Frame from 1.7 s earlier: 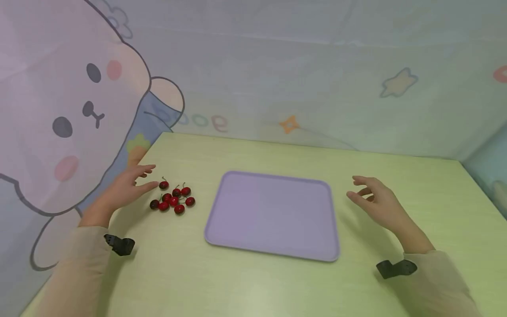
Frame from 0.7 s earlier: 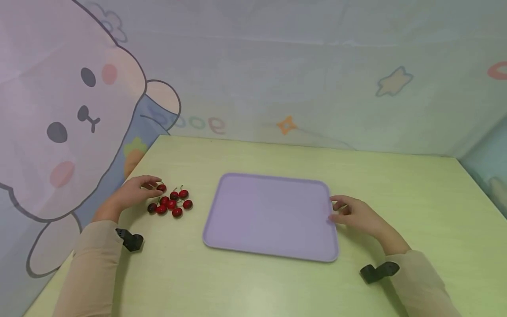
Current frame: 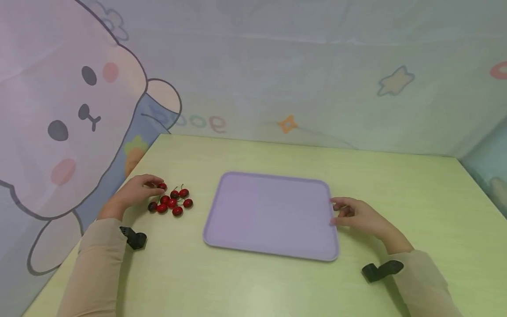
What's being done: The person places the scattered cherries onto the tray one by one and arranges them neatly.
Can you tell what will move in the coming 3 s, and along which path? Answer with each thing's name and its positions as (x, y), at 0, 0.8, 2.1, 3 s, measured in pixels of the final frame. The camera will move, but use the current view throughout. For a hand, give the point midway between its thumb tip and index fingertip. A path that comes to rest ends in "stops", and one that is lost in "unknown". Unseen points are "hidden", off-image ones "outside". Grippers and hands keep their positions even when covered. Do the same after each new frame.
red cherry: (162, 187) (162, 187) (207, 164) (286, 179)
left hand: (169, 185) (168, 186) (210, 165) (283, 181)

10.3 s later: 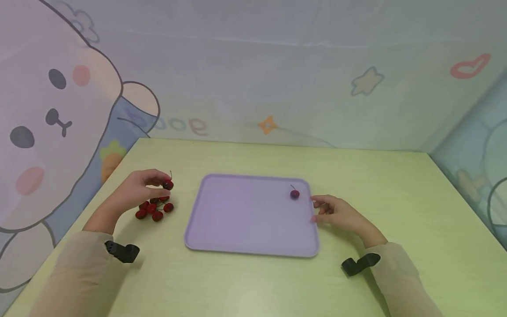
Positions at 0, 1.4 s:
dark red cherry: (168, 185) (251, 183)
left hand: (175, 184) (251, 185)

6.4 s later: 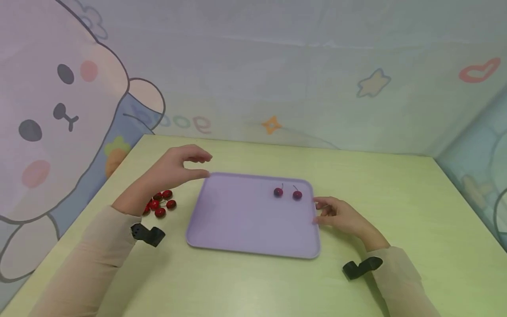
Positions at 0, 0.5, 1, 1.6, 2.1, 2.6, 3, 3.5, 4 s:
red cherry: hidden (147, 202) (147, 202) (147, 202) (147, 201) (148, 200) (147, 198) (149, 191) (166, 183)
left hand: (211, 166) (177, 169) (166, 178) (152, 191) (154, 195) (156, 195) (155, 193) (157, 187) (173, 180)

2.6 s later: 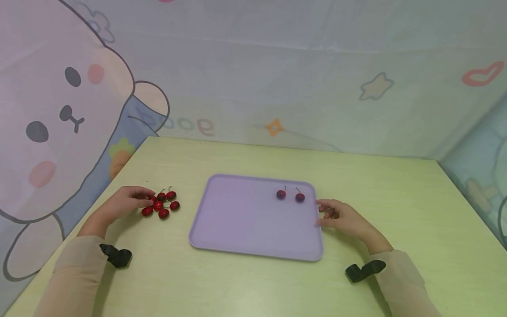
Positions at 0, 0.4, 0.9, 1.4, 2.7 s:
red cherry: (151, 201) (150, 199) (152, 192) (169, 184) (234, 178)
left hand: (159, 196) (158, 194) (160, 189) (176, 181) (237, 178)

